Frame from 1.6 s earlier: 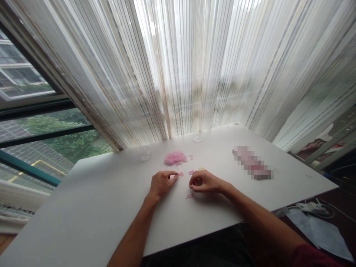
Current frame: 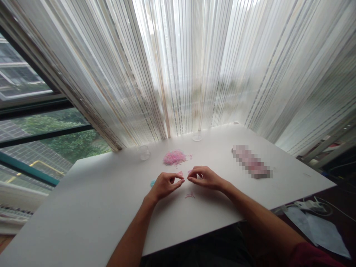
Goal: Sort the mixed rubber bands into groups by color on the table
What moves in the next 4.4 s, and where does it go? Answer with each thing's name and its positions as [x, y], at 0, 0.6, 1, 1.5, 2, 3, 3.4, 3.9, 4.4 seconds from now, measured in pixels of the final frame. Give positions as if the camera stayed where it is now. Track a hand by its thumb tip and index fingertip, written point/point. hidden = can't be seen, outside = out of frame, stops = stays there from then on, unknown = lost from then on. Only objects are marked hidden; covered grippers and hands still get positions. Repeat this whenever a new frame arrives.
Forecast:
left hand: [183, 181]/[183, 180] [182, 181]/[183, 181] [185, 182]/[185, 180] [182, 180]/[182, 179] [182, 180]/[182, 179] [152, 175]/[148, 174] [151, 187]/[148, 187] [152, 188]/[150, 189] [152, 190]/[152, 189]

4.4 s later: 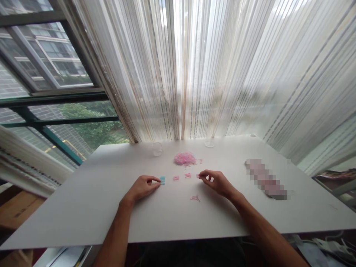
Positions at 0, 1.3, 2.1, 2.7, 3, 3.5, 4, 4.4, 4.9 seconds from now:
left hand: [160, 185]/[160, 183] [197, 208]/[197, 204] [194, 205]/[197, 205] [194, 205]/[197, 204] [194, 206]/[196, 206] [194, 205]/[196, 204] [193, 205]/[195, 205] [193, 204]/[195, 205] [190, 199]/[192, 194]
right hand: [202, 178]/[199, 179] [201, 206]/[200, 207] [200, 205]/[200, 206] [200, 204]/[201, 206] [201, 204]/[201, 206] [214, 189]/[214, 191] [215, 177]/[214, 178] [216, 176]/[215, 177] [203, 198]/[199, 194]

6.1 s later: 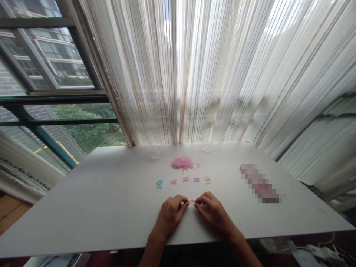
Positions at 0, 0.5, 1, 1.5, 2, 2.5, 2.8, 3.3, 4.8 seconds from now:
left hand: [188, 203]/[189, 205] [188, 203]/[189, 203] [177, 189]/[178, 188] [169, 184]/[171, 183] [167, 184]/[169, 183] [168, 185]/[169, 184] [168, 185]/[169, 184] [181, 180]/[182, 180] [191, 205]/[192, 200]

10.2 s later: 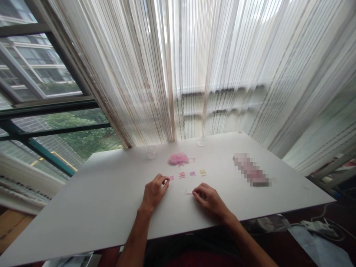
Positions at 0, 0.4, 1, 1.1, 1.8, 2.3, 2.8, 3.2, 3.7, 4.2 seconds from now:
left hand: [168, 181]/[169, 180] [168, 172]/[169, 171] [187, 176]/[189, 174] [188, 175]/[190, 174] [186, 178]/[188, 175] [185, 186]/[185, 187] [184, 198]/[184, 195] [184, 191]/[186, 192] [186, 186]/[187, 186] [188, 184]/[188, 182]
right hand: [194, 193]/[193, 195] [194, 193]/[193, 195] [195, 192]/[194, 195] [196, 192]/[193, 195] [195, 189]/[193, 191] [196, 179]/[194, 179] [197, 180]/[193, 179] [193, 187]/[190, 186] [193, 186]/[191, 187] [198, 176]/[198, 178]

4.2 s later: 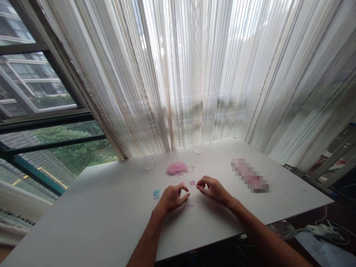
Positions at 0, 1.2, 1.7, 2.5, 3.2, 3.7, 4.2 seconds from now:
small bunch of mixed rubber bands: [190, 205] [190, 205] [190, 205] [191, 204] [189, 192] stops
left hand: [188, 194]/[188, 191] [186, 192]/[187, 192] [186, 192]/[187, 193] [190, 207]/[187, 204] [185, 194]/[186, 193] [187, 190]/[188, 189] [187, 190]/[188, 189]
right hand: [198, 185]/[197, 187] [205, 177]/[205, 177] [206, 180]/[205, 181] [205, 177]/[204, 178] [193, 190]/[192, 192] stops

